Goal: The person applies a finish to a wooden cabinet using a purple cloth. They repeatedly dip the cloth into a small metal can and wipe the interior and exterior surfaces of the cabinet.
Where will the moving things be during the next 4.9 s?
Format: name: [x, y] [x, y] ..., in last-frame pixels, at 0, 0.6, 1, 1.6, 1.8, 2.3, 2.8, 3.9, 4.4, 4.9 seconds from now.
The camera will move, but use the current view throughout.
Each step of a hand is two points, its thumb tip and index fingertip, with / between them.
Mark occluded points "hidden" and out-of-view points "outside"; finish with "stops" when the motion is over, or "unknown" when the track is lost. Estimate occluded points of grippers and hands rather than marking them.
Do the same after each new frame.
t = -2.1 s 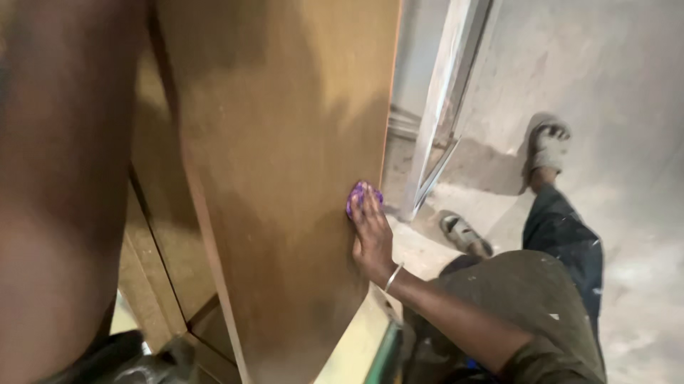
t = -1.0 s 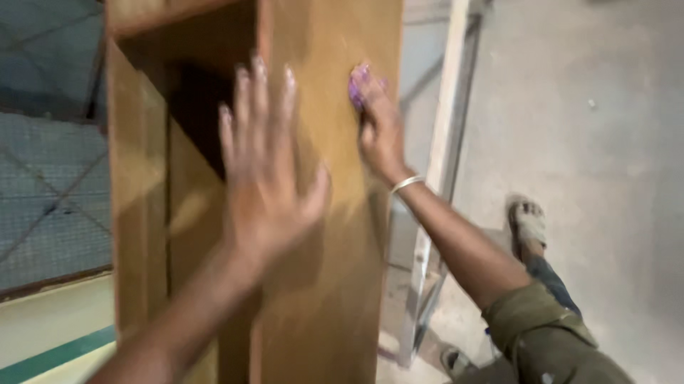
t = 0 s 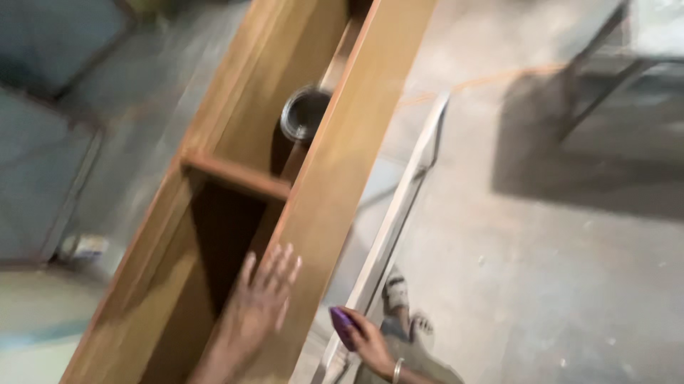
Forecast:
purple striped cloth: [343, 326] [436, 173] [515, 127] [601, 58] [606, 37] outside outside outside outside outside
left hand: [287, 302]/[300, 260] [437, 186]/[432, 173] [504, 119]/[504, 117] [586, 66]/[581, 65] [594, 39]/[587, 35] [578, 13]/[574, 8] outside outside outside outside
right hand: [348, 324]/[341, 308] [450, 168]/[438, 156] [517, 145]/[519, 134] [613, 65]/[614, 56] [626, 37]/[621, 37] outside outside outside outside outside

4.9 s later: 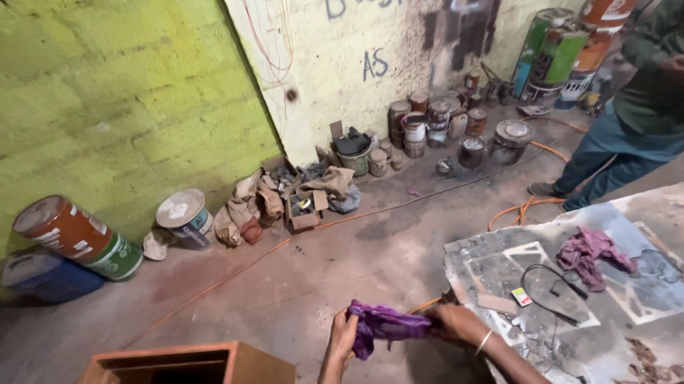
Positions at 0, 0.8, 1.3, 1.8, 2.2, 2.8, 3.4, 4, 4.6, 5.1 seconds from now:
purple striped cloth: [383, 324] [421, 223] [423, 147] [368, 175] [351, 196] [304, 158] [275, 181] [288, 179] [250, 170] [253, 174]
left hand: [357, 309]/[364, 314] [348, 307]/[347, 300] [312, 250]/[308, 241] [292, 237]/[288, 248] [294, 268]/[294, 268] [266, 259]/[266, 263] [246, 197]/[271, 181] [245, 164]/[279, 163] [236, 177]/[251, 173] [241, 170]/[252, 169]
right hand: [427, 330]/[427, 318] [443, 194]/[441, 167] [452, 116]/[456, 97] [400, 133]/[399, 111] [366, 145]/[366, 116] [309, 151]/[305, 119] [283, 164]/[279, 144] [298, 163]/[282, 183] [260, 156]/[251, 165] [267, 173]/[261, 178]

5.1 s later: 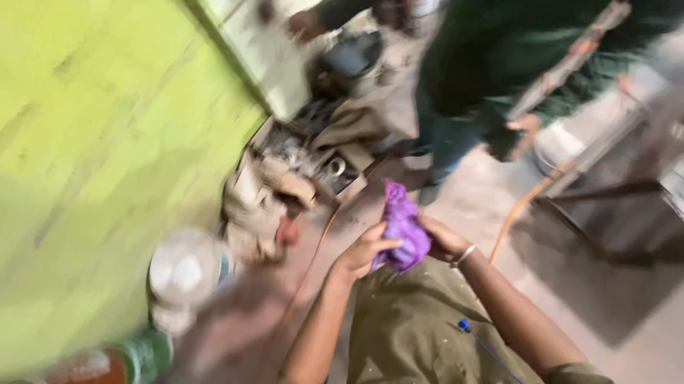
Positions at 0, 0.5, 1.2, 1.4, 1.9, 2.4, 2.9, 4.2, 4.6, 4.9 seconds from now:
purple striped cloth: [402, 230] [393, 301] outside outside outside outside outside outside outside outside
left hand: [395, 241]/[403, 226] [378, 282]/[396, 285] [347, 370]/[355, 370] outside outside outside outside outside outside outside
right hand: [417, 215]/[395, 221] [423, 302]/[407, 290] outside outside outside outside outside outside outside outside

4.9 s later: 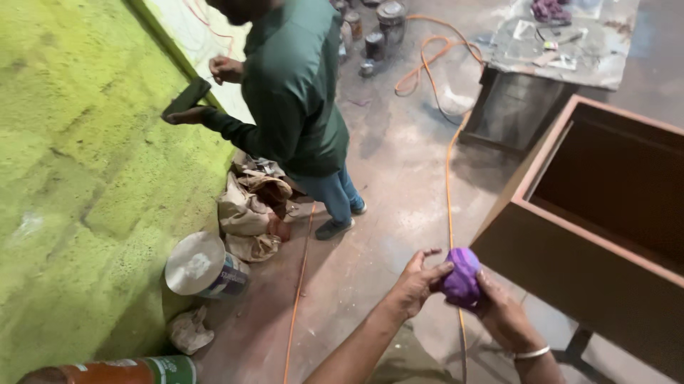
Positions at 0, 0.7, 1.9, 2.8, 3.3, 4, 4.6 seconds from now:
purple striped cloth: [462, 277] [627, 286] outside outside outside outside outside
left hand: [446, 264]/[439, 250] [599, 267]/[602, 253] outside outside outside outside outside
right hand: [482, 272]/[460, 264] [660, 295]/[643, 267] outside outside outside outside outside

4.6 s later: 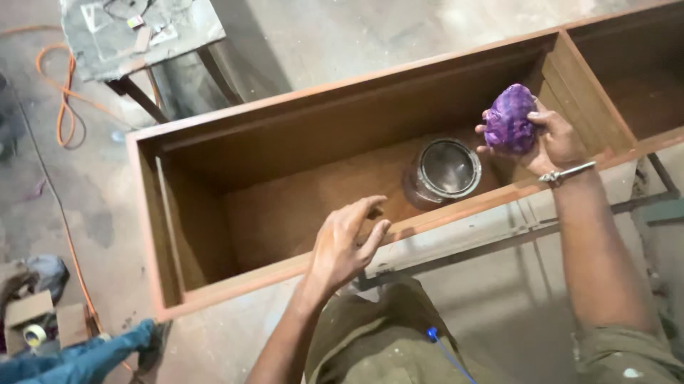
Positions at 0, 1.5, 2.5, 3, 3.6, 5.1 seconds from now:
purple striped cloth: [511, 121] [258, 360] [244, 287] [492, 211] outside outside
left hand: [385, 222]/[379, 199] [209, 336]/[219, 327] [200, 278]/[216, 270] [439, 248]/[454, 218] outside outside
right hand: [530, 113]/[507, 88] [254, 379]/[260, 335] [234, 294]/[246, 287] [479, 226]/[509, 209] outside outside

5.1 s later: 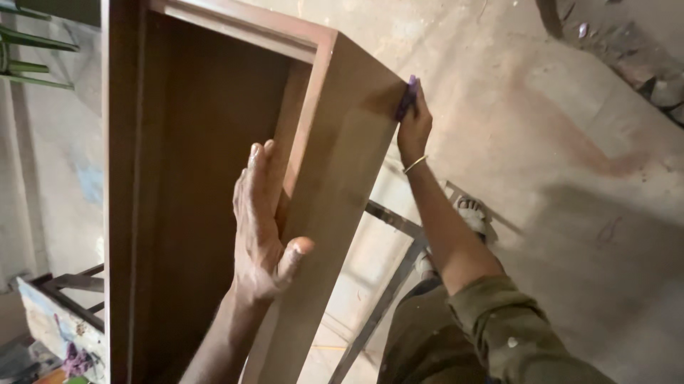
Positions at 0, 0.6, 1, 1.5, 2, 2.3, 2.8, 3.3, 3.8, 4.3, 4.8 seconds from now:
purple striped cloth: [407, 98] [392, 96] [387, 146] [415, 88] [352, 248] [344, 256] [365, 205] [313, 339] [300, 374] outside outside
left hand: [310, 243]/[254, 157] [303, 248]/[257, 158] [285, 251]/[247, 155] [229, 364]/[211, 279] outside/[191, 382] outside outside outside outside outside outside
right hand: [410, 103]/[414, 76] [389, 112]/[403, 79] [391, 149]/[396, 125] [421, 83]/[416, 73] [356, 254]/[360, 237] [346, 261]/[348, 247] [369, 210]/[370, 190] [316, 341]/[317, 331] [305, 380]/[306, 368] outside outside

